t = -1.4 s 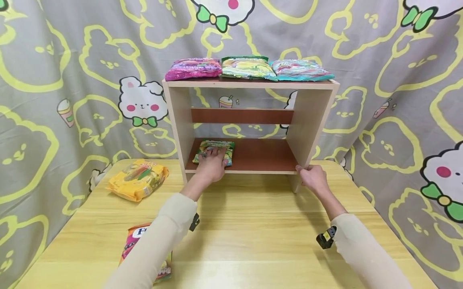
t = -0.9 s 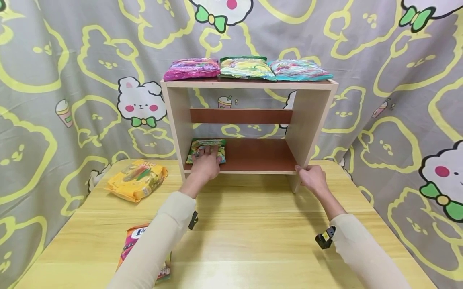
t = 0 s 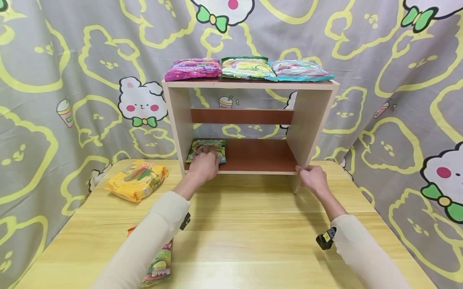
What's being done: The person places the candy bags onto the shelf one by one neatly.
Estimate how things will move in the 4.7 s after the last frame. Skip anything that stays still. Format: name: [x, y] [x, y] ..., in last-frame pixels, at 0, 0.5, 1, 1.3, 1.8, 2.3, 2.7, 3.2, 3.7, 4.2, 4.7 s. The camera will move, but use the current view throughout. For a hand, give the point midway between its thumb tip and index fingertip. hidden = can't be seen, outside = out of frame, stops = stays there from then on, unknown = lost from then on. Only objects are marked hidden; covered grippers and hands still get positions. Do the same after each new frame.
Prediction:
Fox's Fruits candy bag: [148, 256] [148, 256] [148, 256] [148, 256] [148, 256] [147, 252] [160, 242] [192, 230] [223, 226] [232, 224] [231, 223]
left hand: [217, 153] [216, 165] [190, 191] [176, 210] [161, 229] [161, 229] [174, 221] [203, 211] [236, 211] [246, 210] [239, 196]

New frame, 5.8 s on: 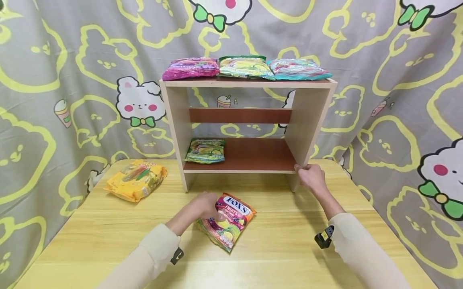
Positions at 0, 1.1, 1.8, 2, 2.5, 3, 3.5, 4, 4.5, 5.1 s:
Fox's Fruits candy bag: [228, 221] [231, 216] [232, 210] [231, 205] [240, 173] [241, 158] [244, 157] stops
left hand: [220, 215] [226, 205] [232, 196] [232, 191] [235, 161] [234, 148] [238, 155] [245, 164] [247, 168] [260, 174]

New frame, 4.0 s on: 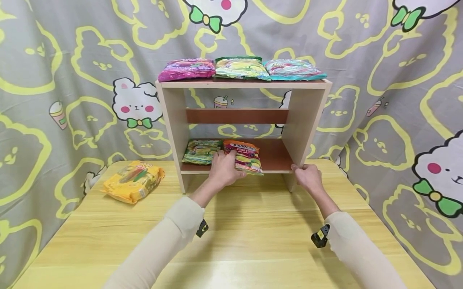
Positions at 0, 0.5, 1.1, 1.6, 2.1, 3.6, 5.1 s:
left hand: [242, 164] [244, 169] [257, 174] [256, 167] [253, 166] [249, 176] [144, 172]

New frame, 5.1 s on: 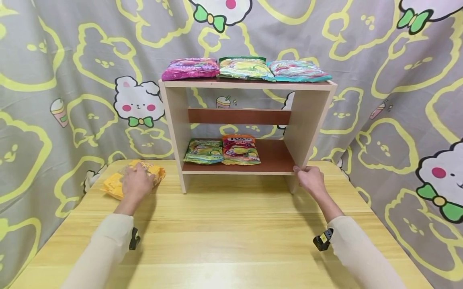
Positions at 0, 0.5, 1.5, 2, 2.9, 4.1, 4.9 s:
yellow mango candy bag: [134, 180] [133, 180] [144, 191] [149, 208] [182, 218] [220, 218] [220, 217]
left hand: [145, 171] [144, 172] [156, 191] [167, 211] [199, 220] [237, 224] [208, 200]

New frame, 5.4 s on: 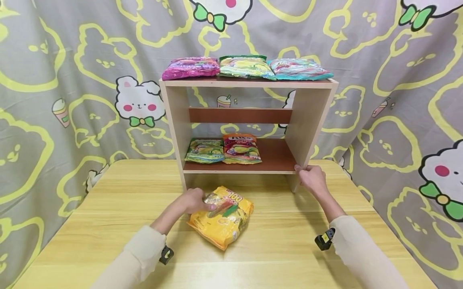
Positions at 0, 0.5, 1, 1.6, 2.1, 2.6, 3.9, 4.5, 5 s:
left hand: [210, 210] [210, 211] [210, 209] [210, 200] [212, 203] [214, 204] [221, 206] [219, 209] [223, 207]

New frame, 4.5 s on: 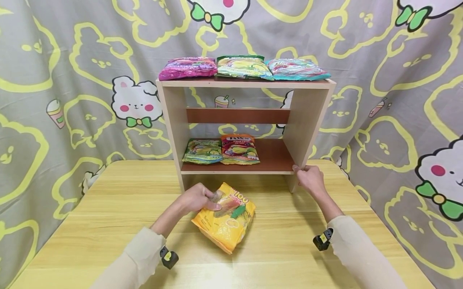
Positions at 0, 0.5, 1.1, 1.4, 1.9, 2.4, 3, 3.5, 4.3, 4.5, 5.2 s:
yellow mango candy bag: [224, 217] [227, 215] [228, 210] [232, 207] [245, 182] [259, 155] [272, 152] [274, 154] [266, 149] [266, 148] [270, 150]
left hand: [217, 210] [221, 208] [223, 202] [226, 198] [241, 170] [251, 147] [263, 146] [264, 148] [253, 136] [251, 138] [267, 142]

